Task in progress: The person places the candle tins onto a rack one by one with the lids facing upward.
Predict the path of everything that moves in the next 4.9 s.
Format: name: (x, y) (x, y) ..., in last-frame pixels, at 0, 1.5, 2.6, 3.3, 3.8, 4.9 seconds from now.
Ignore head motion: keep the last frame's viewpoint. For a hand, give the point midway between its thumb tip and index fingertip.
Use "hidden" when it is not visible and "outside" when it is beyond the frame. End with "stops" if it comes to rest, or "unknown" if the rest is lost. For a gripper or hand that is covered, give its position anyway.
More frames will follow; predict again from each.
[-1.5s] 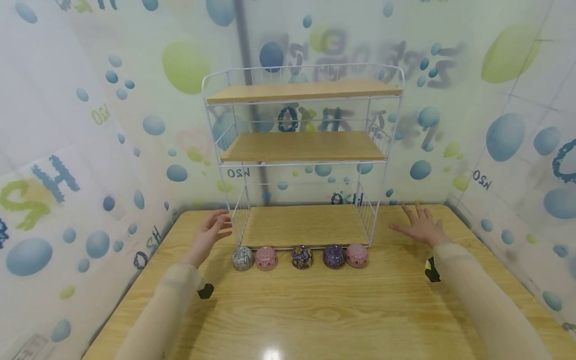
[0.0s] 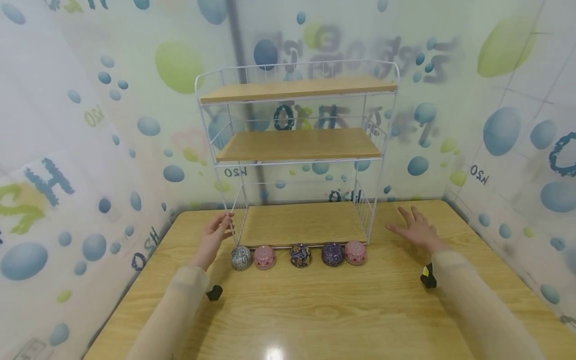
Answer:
right hand: (390, 217) (369, 226) (353, 239) (350, 247) (350, 249) (349, 252)

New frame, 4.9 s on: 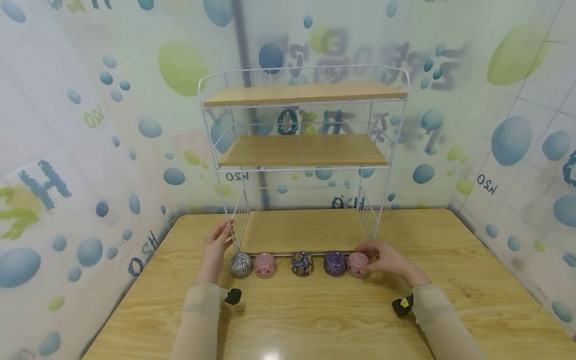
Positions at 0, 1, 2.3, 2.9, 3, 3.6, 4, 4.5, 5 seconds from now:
pink patterned candle tin: (358, 264) (358, 265) (360, 254) (355, 246) (355, 246) (349, 242) (347, 240) (346, 240) (344, 238)
right hand: (353, 261) (352, 265) (354, 254) (349, 247) (349, 246) (344, 243) (342, 241) stops

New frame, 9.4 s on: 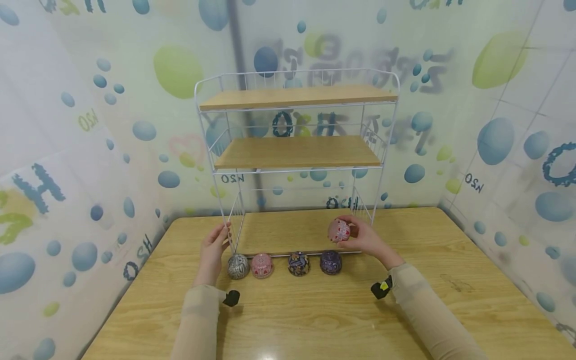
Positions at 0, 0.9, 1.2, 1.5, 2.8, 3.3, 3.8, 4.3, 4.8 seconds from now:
pink patterned candle tin: (338, 231) (339, 230) (338, 230) (335, 230) (336, 230) (336, 227) (334, 224) (335, 219) (332, 211)
right hand: (333, 232) (333, 231) (333, 231) (330, 230) (330, 230) (330, 228) (329, 225) (330, 219) (326, 213)

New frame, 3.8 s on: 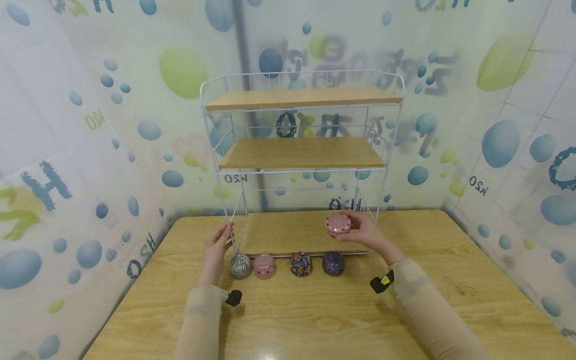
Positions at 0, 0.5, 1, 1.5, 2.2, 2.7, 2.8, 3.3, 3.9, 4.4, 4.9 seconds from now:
pink patterned candle tin: (337, 225) (338, 220) (335, 212) (329, 207) (322, 197) (317, 191) (315, 190) (307, 183) (300, 175) (297, 166) (292, 156)
right hand: (332, 226) (333, 220) (330, 214) (323, 208) (316, 198) (311, 192) (309, 191) (301, 184) (294, 177) (291, 167) (286, 158)

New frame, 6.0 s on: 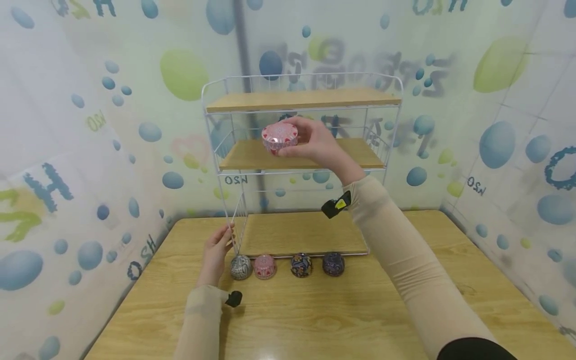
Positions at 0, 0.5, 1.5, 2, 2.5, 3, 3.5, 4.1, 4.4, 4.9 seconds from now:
pink patterned candle tin: (279, 137) (275, 127) (270, 101) (266, 90) (258, 84) (251, 78) (242, 78) (237, 87) (238, 88) (240, 91)
right hand: (273, 139) (269, 129) (263, 102) (259, 93) (250, 87) (243, 81) (233, 81) (230, 92) (231, 93) (234, 96)

